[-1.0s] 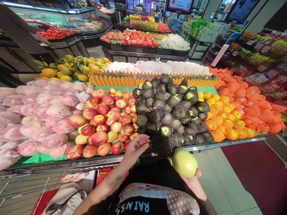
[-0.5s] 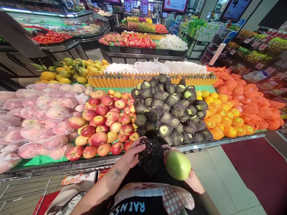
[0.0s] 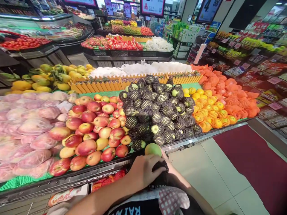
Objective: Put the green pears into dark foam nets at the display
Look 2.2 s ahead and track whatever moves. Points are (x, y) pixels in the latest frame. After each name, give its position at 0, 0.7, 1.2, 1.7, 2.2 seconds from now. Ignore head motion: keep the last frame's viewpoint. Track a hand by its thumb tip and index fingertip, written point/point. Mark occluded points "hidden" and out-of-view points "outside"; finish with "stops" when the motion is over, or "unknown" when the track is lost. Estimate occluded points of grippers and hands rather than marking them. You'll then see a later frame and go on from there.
green pear: (153, 152) (152, 150) (151, 151) (163, 170) (160, 147)
black foam net: (160, 170) (150, 161) (152, 164) (161, 166) (159, 148)
left hand: (165, 165)/(164, 162) (150, 144)/(152, 144) (146, 147)/(150, 144) (161, 179)/(163, 155) (154, 142)/(151, 138)
right hand: (153, 153)/(151, 150) (165, 150)/(163, 152) (163, 159)/(169, 159) (157, 146)/(159, 144) (171, 142)/(169, 137)

